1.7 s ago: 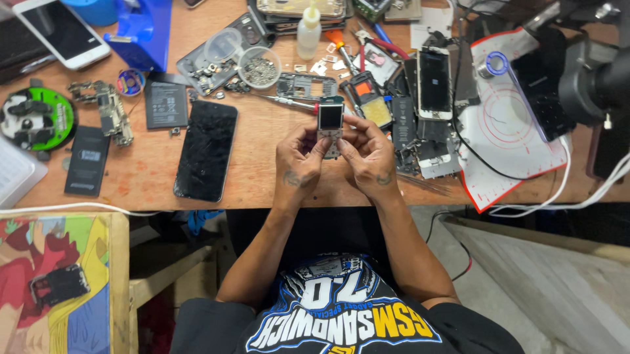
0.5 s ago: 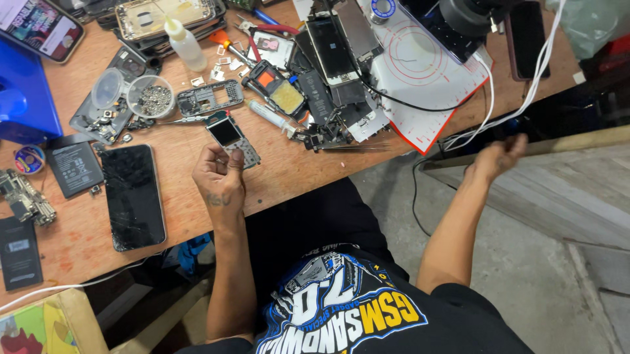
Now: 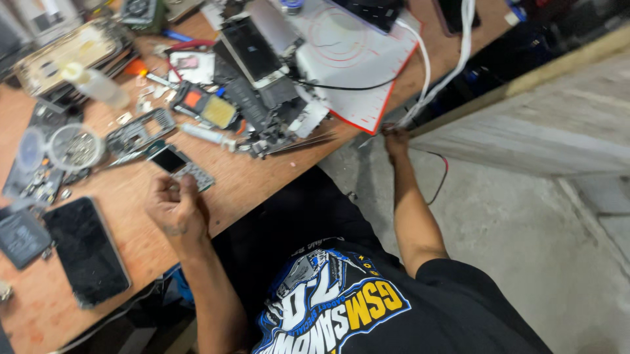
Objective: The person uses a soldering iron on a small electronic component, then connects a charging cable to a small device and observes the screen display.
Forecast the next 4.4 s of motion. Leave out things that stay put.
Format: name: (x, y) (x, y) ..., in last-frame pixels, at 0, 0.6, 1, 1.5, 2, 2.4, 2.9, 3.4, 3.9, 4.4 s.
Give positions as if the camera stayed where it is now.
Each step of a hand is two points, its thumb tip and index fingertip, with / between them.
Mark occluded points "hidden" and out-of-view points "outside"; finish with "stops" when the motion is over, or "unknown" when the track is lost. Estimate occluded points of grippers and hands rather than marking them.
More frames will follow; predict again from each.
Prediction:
small keypad phone board with screen: (180, 167) (184, 164) (184, 165) (179, 166) (164, 168) (167, 173) (175, 175) (171, 180) (175, 180) (176, 181)
white multi-head charging cable: (433, 93) (446, 86) (371, 84) (286, 110) (262, 127) (237, 137) (253, 126) (251, 125) (258, 122) (262, 119)
left hand: (189, 172)/(184, 177) (193, 170)/(188, 171) (192, 174)/(189, 173) (182, 175)/(187, 168) (173, 173)/(176, 172) (172, 181)/(178, 177) (178, 184)/(176, 178) (178, 186)/(153, 167) (181, 186)/(160, 170) (181, 187)/(162, 170)
right hand: (382, 115)/(376, 111) (378, 149)/(374, 150) (322, 123)/(326, 107) (230, 132)/(231, 118) (222, 189)/(219, 178) (187, 170)/(169, 162) (190, 148)/(161, 137) (173, 153)/(162, 145) (175, 154)/(166, 145) (177, 157)/(167, 149)

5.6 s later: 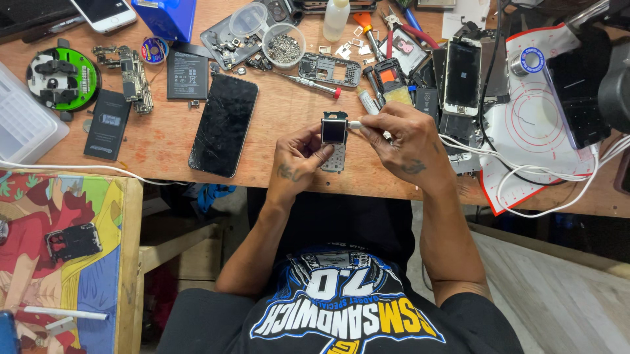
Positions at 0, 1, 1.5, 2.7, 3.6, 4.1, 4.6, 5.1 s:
small keypad phone board with screen: (334, 141) (334, 139) (336, 136) (338, 130) (334, 128) (332, 125) (334, 127) (334, 130)
left hand: (336, 147)/(334, 123) (336, 145)/(329, 120) (337, 144)/(333, 120) (328, 130)/(337, 116) (317, 120)/(335, 115) (314, 115)/(332, 112) (317, 120)/(332, 114) (318, 122)/(333, 117)
right hand: (362, 129)/(360, 119) (336, 180)/(340, 102) (336, 175)/(345, 101) (336, 168)/(346, 99) (328, 163)/(343, 98) (328, 160)/(344, 109) (347, 140)/(351, 132) (343, 140)/(349, 125)

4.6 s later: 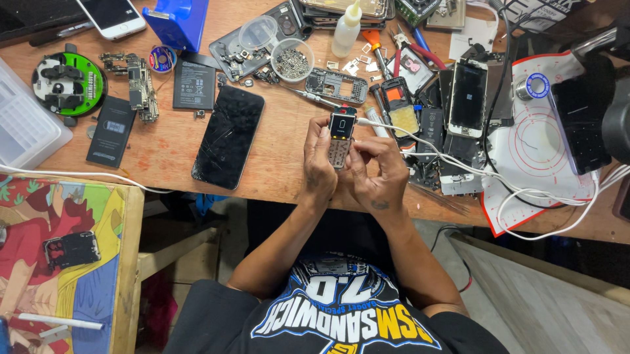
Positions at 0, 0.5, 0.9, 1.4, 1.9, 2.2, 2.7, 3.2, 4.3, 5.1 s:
left hand: (323, 129)/(339, 125) (324, 132)/(340, 127) (324, 132)/(339, 128) (325, 132)/(340, 126) (325, 132)/(340, 126) (325, 131)/(339, 127) (324, 132)/(339, 126) (325, 131)/(340, 127) (328, 133)/(344, 128) (336, 153)/(344, 124)

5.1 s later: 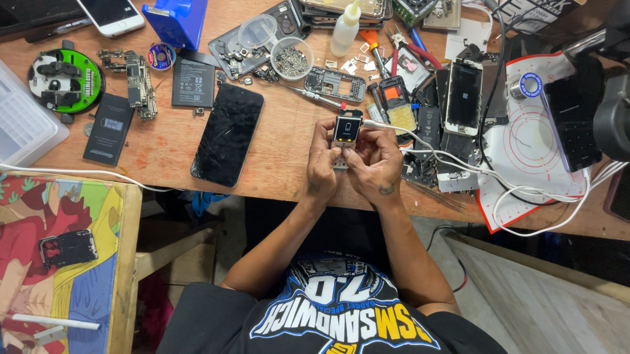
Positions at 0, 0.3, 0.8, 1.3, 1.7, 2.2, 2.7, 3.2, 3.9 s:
left hand: (336, 151)/(344, 123) (335, 151)/(345, 124) (338, 146)/(342, 124) (348, 144)/(342, 115) (348, 145)/(345, 120) (350, 149)/(345, 120) (348, 146)/(344, 119) stops

